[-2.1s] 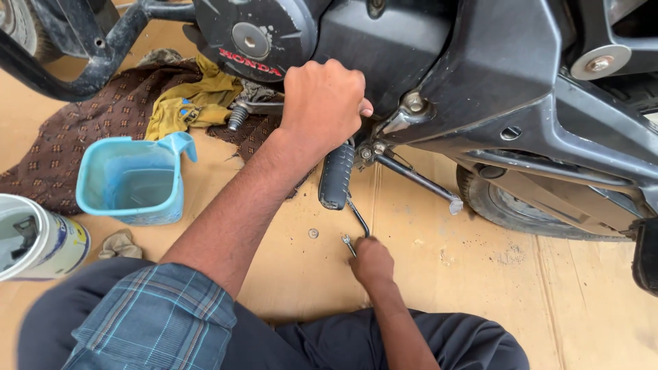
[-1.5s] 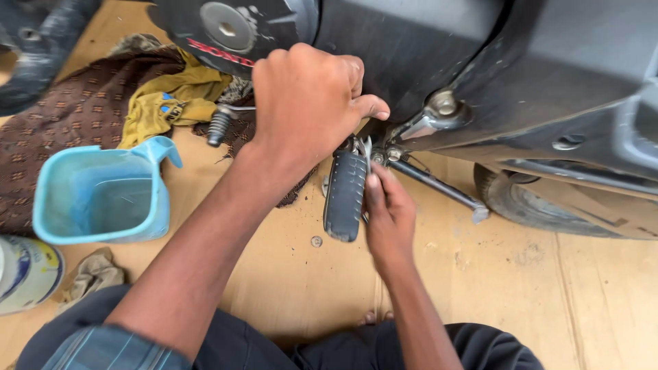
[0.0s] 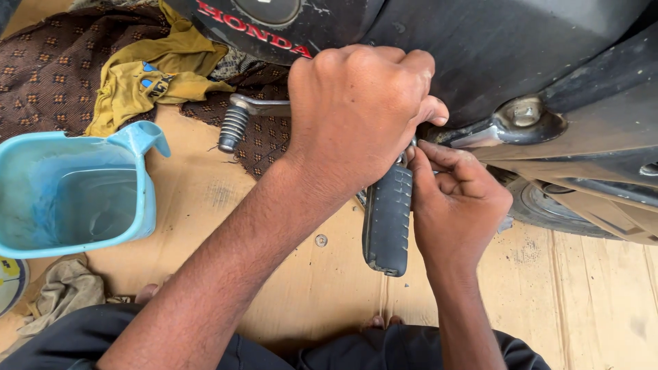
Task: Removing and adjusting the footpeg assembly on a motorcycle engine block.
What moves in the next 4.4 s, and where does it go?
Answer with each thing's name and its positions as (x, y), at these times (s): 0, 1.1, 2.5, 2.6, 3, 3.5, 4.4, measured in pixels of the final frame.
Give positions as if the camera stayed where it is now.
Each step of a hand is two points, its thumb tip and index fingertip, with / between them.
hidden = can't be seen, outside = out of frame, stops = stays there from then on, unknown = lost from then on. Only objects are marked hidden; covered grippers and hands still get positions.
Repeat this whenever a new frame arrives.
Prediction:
right hand: (419, 150)/(422, 142) (419, 141)/(399, 175) (427, 146)/(402, 184) (428, 145)/(402, 183) (428, 143)/(399, 171) (426, 144)/(399, 156) (422, 150)/(397, 164)

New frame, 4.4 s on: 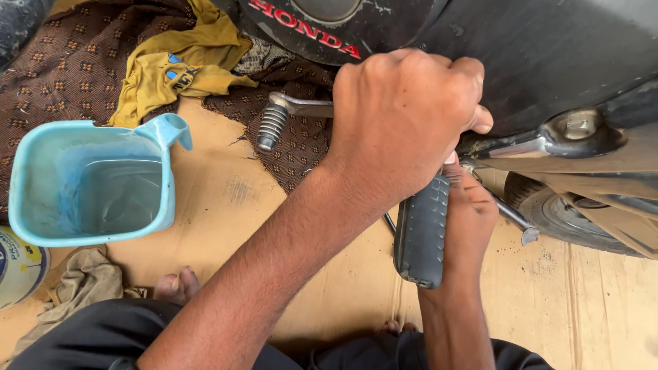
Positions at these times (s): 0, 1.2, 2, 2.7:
left hand: (490, 113)/(448, 98) (493, 119)/(450, 95) (494, 119)/(451, 96) (502, 119)/(456, 98)

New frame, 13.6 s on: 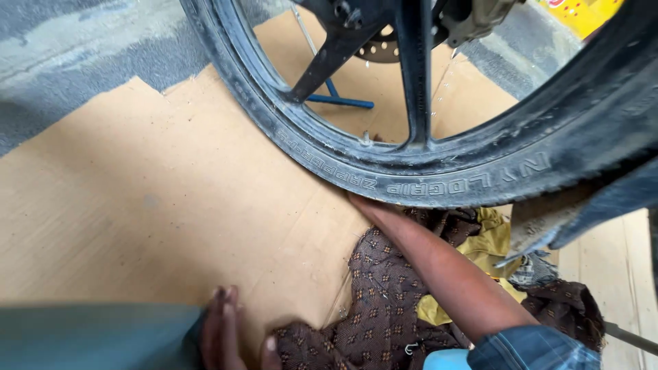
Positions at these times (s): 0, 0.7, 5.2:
T-handle socket wrench with blue grip: (325, 76) (325, 76) (208, 80)
left hand: (264, 332)/(230, 302) (270, 264)/(259, 243) unknown
right hand: (329, 164)/(338, 141) (306, 174)/(345, 165) (255, 80)/(253, 67)

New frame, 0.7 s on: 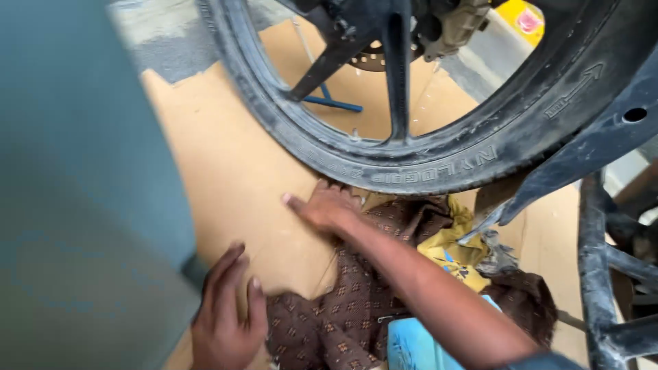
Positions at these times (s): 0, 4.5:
T-handle socket wrench with blue grip: (319, 78) (211, 103)
right hand: (290, 193)/(327, 186) (247, 107)/(246, 96)

